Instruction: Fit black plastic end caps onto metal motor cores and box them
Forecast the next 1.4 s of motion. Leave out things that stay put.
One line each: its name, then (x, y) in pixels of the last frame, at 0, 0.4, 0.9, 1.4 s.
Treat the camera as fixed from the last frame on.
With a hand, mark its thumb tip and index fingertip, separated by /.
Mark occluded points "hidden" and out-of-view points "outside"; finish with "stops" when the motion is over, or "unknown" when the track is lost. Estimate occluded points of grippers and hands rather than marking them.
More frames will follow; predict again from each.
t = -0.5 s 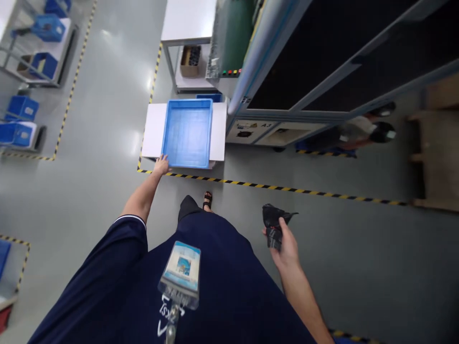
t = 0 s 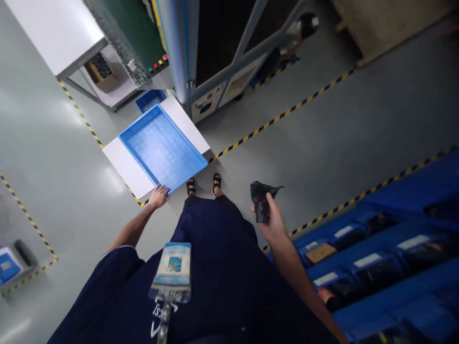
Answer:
blue plastic tray: (163, 150) (213, 163) (364, 263) outside
crumpled black cloth: hidden hidden (333, 284) outside
left hand: (169, 196)/(167, 195) (181, 185)/(162, 189) (324, 293)/(271, 259) outside

